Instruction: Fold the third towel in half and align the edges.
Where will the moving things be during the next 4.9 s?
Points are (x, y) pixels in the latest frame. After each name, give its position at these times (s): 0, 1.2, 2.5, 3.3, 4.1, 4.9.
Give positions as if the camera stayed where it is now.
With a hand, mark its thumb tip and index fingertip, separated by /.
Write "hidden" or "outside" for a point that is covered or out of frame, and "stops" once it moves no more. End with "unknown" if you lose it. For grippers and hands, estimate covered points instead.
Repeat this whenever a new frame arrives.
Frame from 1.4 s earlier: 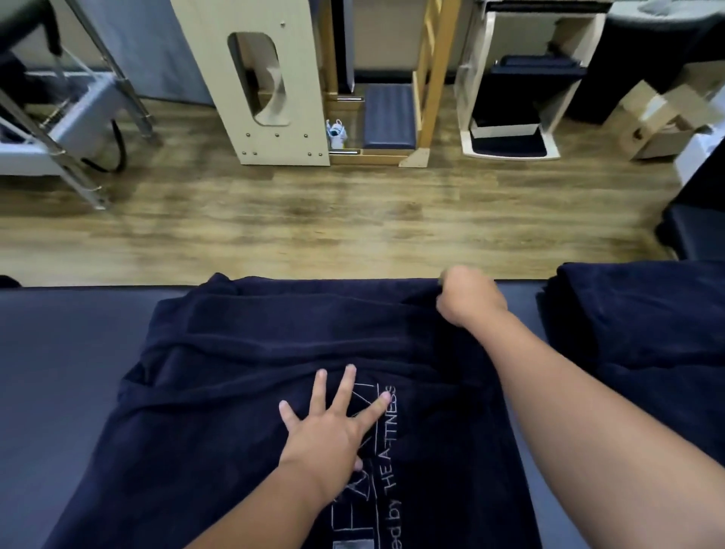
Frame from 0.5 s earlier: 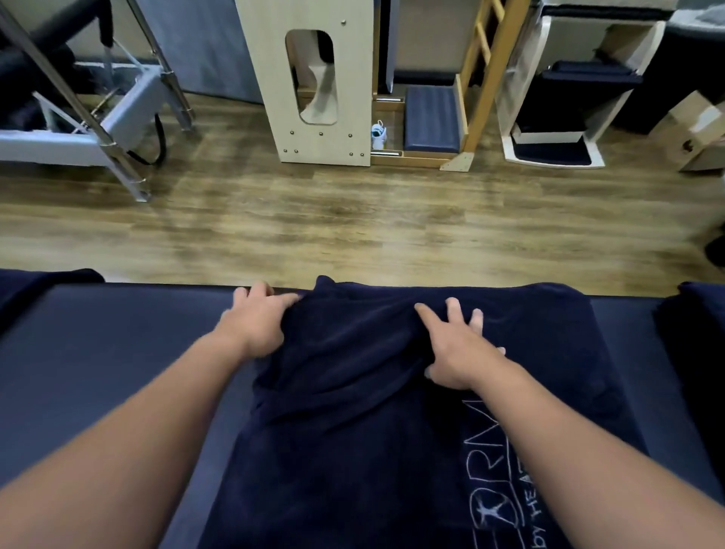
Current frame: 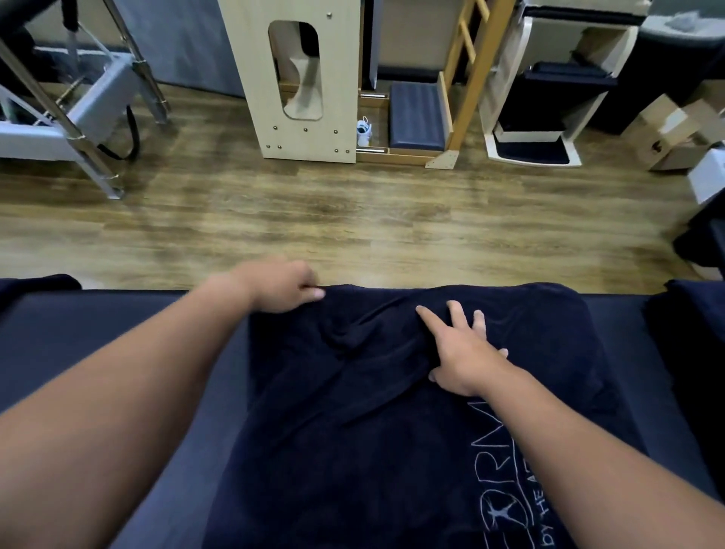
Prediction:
navy towel with REFORM logo: (413, 441) (374, 463) outside outside outside outside
left hand: (325, 291)/(303, 299) (202, 368)/(217, 323) outside outside outside outside
right hand: (443, 374)/(418, 307) (437, 367)/(409, 290) outside outside outside outside

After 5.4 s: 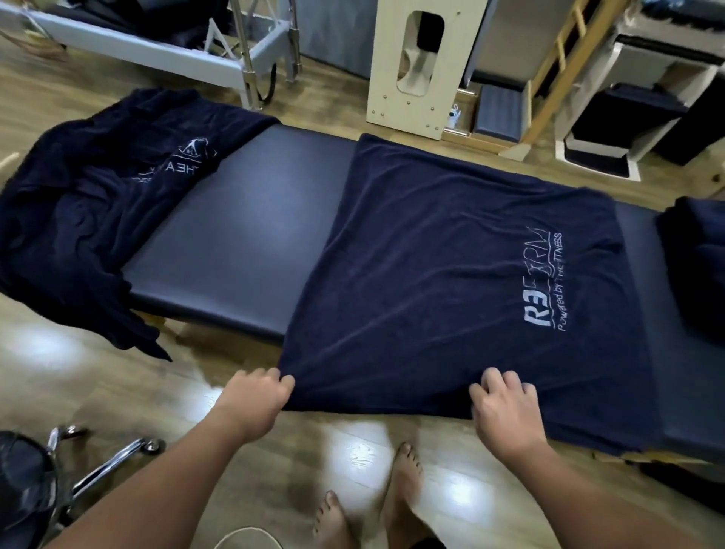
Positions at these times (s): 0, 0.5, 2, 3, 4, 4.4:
navy towel with REFORM logo: (470, 294) (478, 283) (478, 275) (494, 218) (490, 214) (482, 228)
left hand: (260, 400)/(280, 387) (310, 397)/(332, 378) (326, 374)/(349, 363) (389, 182)/(395, 181) (405, 241)/(415, 238) (401, 266)/(408, 264)
right hand: (493, 426)/(489, 416) (556, 438)/(552, 418) (540, 423)/(544, 400) (605, 255)/(603, 248) (583, 297)/(580, 280) (589, 322)/(583, 306)

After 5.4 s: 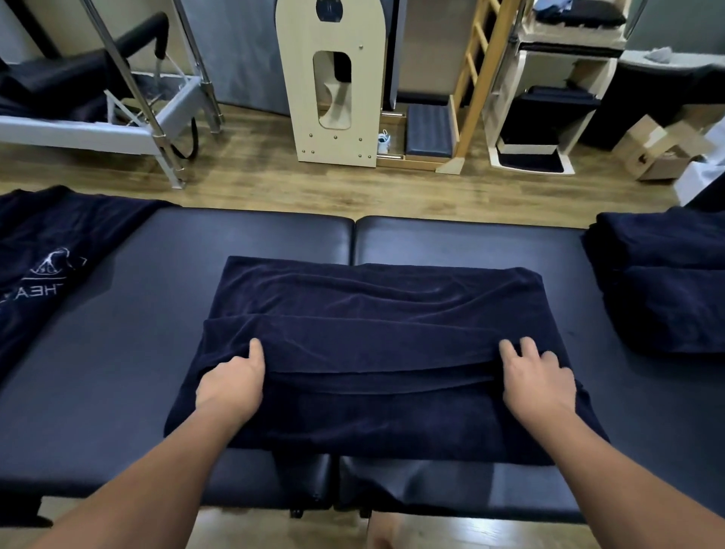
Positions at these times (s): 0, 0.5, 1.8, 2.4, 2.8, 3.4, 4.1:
navy towel with REFORM logo: (383, 357) (399, 343) (404, 334) (310, 351) (292, 356) (293, 372) (367, 354)
left hand: (242, 376)/(251, 333) (265, 258)/(249, 243) (287, 341)/(267, 315) (214, 364)/(211, 360) (192, 397)/(178, 413) (188, 409)/(162, 418) (260, 388)/(262, 369)
right hand: (519, 380)/(509, 344) (529, 274)/(525, 268) (350, 298)/(347, 271) (252, 258)/(257, 248) (230, 261)/(227, 252) (222, 294)/(197, 302) (278, 245)/(260, 257)

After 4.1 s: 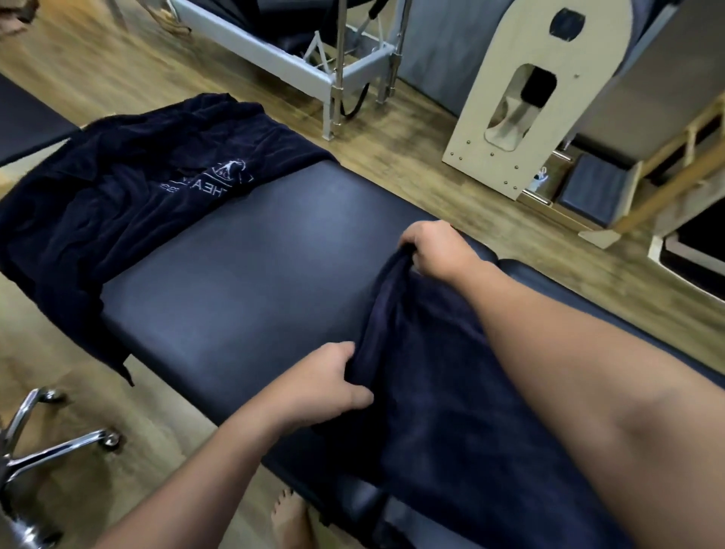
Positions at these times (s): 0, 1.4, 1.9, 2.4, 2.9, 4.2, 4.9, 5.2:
navy towel with REFORM logo: (476, 419) (579, 462) (575, 462) (575, 462) (576, 465) (589, 388) (627, 425) (664, 505)
left hand: (367, 397)/(376, 378) (557, 489)/(519, 413) (561, 386)/(547, 340) (541, 519)/(527, 460) (438, 533)/(474, 491) (578, 362)/(559, 320) (583, 409)/(550, 347) (614, 489)/(576, 406)
right hand: (430, 254)/(404, 256) (595, 482)/(626, 429) (581, 422)/(613, 384) outside/(603, 508) outside (649, 388)/(667, 377) (673, 459)/(690, 432) (714, 546)/outside

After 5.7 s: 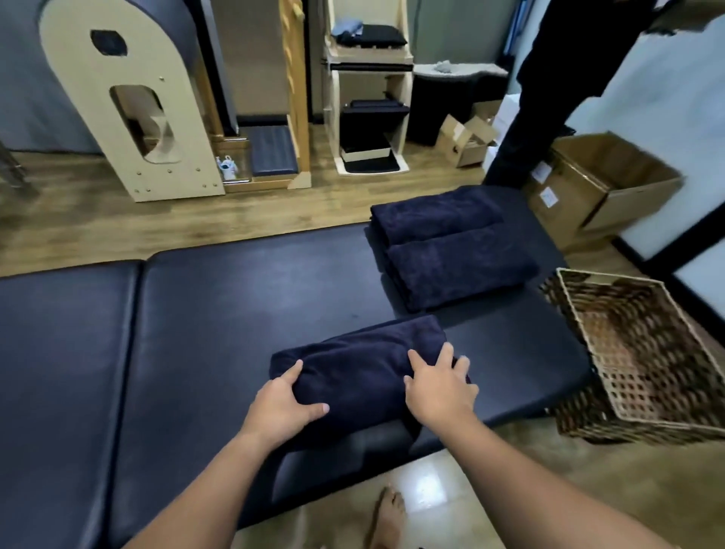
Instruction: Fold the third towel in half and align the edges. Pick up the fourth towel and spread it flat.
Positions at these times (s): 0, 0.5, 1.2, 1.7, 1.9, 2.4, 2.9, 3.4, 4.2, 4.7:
navy towel with REFORM logo: (365, 377) (446, 363) (467, 335) (480, 308) stops
left hand: (329, 406)/(299, 356) (437, 382)/(403, 336) (456, 354)/(440, 324) (332, 523)/(338, 542) outside outside outside outside outside outside
right hand: (407, 375)/(414, 356) (489, 356)/(507, 337) (510, 328)/(522, 304) (388, 463)/(372, 429) outside outside outside outside outside outside

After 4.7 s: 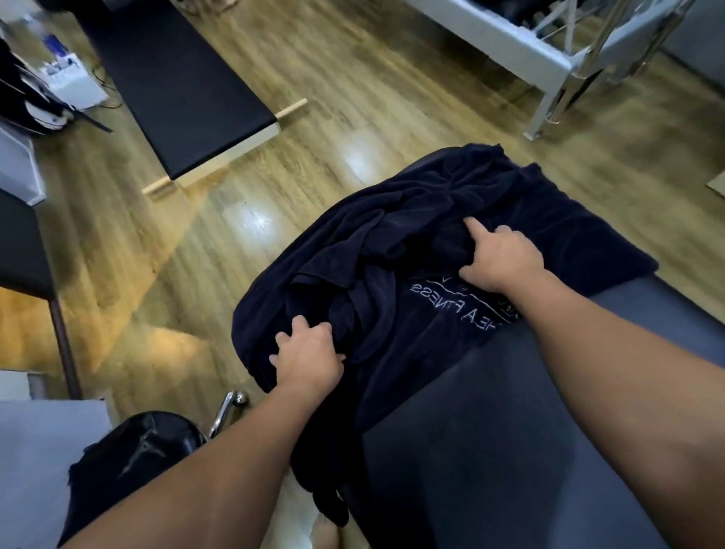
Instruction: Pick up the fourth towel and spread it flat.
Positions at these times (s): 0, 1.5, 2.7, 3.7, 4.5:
navy towel with THEA FITNESS logo: (408, 277) outside outside outside outside
left hand: (342, 354)/(326, 346) outside outside outside outside
right hand: (461, 270)/(467, 214) outside outside outside outside

